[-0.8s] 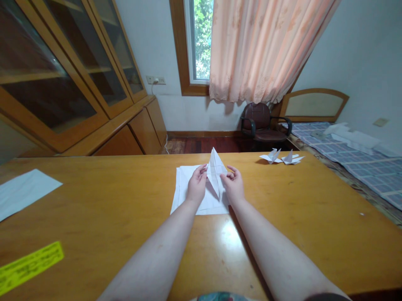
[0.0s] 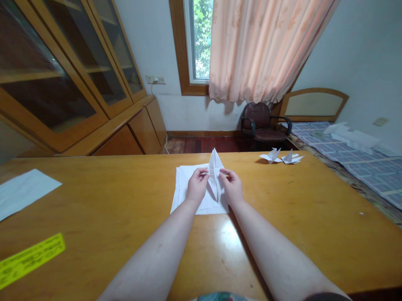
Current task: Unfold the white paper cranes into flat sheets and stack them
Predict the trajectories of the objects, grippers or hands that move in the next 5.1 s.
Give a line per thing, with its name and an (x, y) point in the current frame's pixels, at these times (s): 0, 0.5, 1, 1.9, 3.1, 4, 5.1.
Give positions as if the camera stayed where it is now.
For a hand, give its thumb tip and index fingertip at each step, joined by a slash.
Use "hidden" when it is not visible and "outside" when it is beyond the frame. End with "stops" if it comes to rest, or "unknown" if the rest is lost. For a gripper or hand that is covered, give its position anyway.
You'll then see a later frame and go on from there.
left hand: (209, 175)/(208, 171) (213, 177)/(209, 172) (206, 175)/(205, 175) (197, 176)/(203, 173) (212, 176)/(207, 168) (202, 172)/(203, 170) (203, 171)/(204, 171)
right hand: (221, 175)/(222, 169) (218, 176)/(220, 173) (221, 175)/(224, 166) (223, 173)/(227, 167) (221, 179)/(225, 179) (223, 177)/(226, 178) (235, 170)/(221, 174)

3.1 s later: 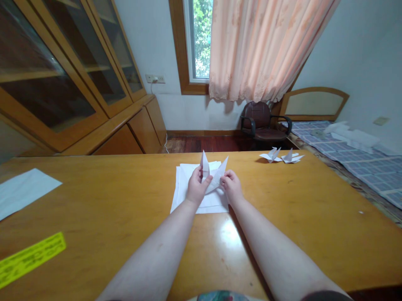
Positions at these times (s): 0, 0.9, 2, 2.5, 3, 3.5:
white paper crane: (214, 177) (210, 171) (212, 177) (210, 177) (213, 174) (214, 169)
left hand: (212, 175)/(207, 167) (202, 171)/(203, 169) (203, 170)/(204, 170) (201, 171)/(202, 169) (202, 170)/(194, 166) (207, 174)/(205, 174)
right hand: (221, 178)/(225, 179) (223, 176)/(226, 178) (234, 169)/(221, 173) (221, 173)/(220, 172) (221, 173)/(223, 177) (218, 175)/(221, 176)

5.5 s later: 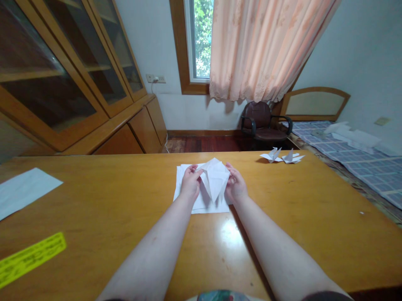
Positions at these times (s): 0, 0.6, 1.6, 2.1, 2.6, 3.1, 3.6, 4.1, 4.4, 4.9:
white paper crane: (214, 177) (215, 176) (215, 178) (217, 171) (211, 168) (223, 161) (213, 174) (209, 184) (208, 189) (208, 192)
left hand: (203, 170)/(197, 167) (199, 172)/(188, 160) (193, 166)/(191, 167) (199, 168)/(190, 158) (193, 166)/(190, 166) (200, 169)/(197, 168) (210, 173)/(206, 163) (213, 186)/(206, 174) (210, 185)/(212, 177) (211, 183)/(211, 173)
right hand: (230, 171)/(228, 170) (229, 170)/(229, 166) (231, 169)/(230, 168) (232, 168)/(232, 165) (227, 171)/(227, 176) (239, 166)/(236, 170) (226, 175)/(223, 172) (229, 173)/(231, 165) (214, 185)/(207, 175) (213, 184)/(209, 174)

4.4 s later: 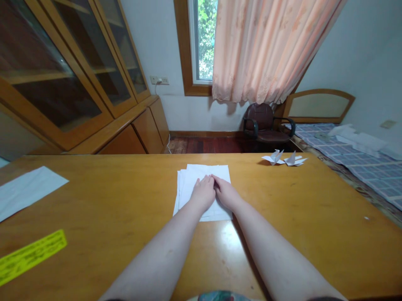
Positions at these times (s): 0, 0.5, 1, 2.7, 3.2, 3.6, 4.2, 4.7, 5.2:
white paper crane: (209, 191) (210, 194) (211, 193) (208, 202) stops
white paper crane: (293, 160) (293, 160) (293, 160) hidden (219, 175) (212, 182) (210, 188) (208, 184) (204, 180)
left hand: (211, 187)/(213, 179) (212, 184)/(212, 174) (201, 180)/(191, 170) (198, 180)/(192, 171) (206, 179)/(208, 176) (210, 181)/(209, 176) (208, 179)/(208, 177) (203, 176)/(203, 175) (200, 174)/(199, 173)
right hand: (215, 187)/(209, 176) (214, 186)/(211, 175) (219, 182)/(221, 170) unknown

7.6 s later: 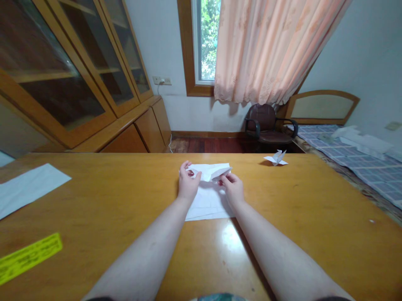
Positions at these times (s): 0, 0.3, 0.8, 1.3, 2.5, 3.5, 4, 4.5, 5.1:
white paper crane: (210, 172) (218, 173) (216, 190) (215, 185) (201, 180) (211, 179) (211, 176) (211, 178) (212, 183)
left hand: (200, 172)/(190, 162) (207, 178)/(210, 175) (216, 186)/(216, 186) (213, 182)/(212, 177) (200, 170)/(199, 169) (209, 177)/(205, 176) (212, 182)/(208, 171) (206, 176)/(205, 170) (211, 180)/(206, 178)
right hand: (221, 176)/(220, 179) (225, 174)/(224, 176) (219, 178)/(221, 174) (221, 177)/(217, 177) (216, 179)/(216, 178) (216, 178)/(218, 178) (212, 184)/(215, 174) (219, 176)/(218, 174) (217, 182)/(223, 183)

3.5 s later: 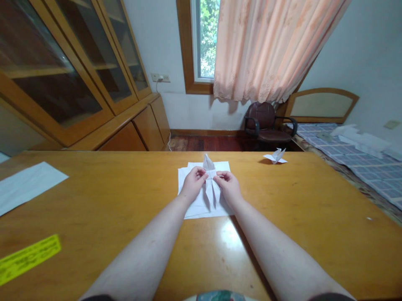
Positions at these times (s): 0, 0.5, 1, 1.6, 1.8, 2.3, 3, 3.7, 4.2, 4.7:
left hand: (208, 175)/(205, 174) (211, 181)/(207, 169) (205, 174)/(204, 169) (210, 179)/(205, 176) (209, 176)/(202, 174) (206, 173)/(205, 171) (212, 182)/(211, 169) (202, 173)/(201, 173) (204, 177)/(206, 172) (201, 173)/(204, 171)
right hand: (215, 177)/(217, 177) (211, 182)/(214, 172) (218, 175)/(218, 173) (216, 180)/(223, 182) (218, 178)/(223, 179) (216, 177)/(221, 175) (219, 175)/(220, 173) (221, 174)/(220, 173) (217, 181)/(222, 170) (222, 181)/(222, 170)

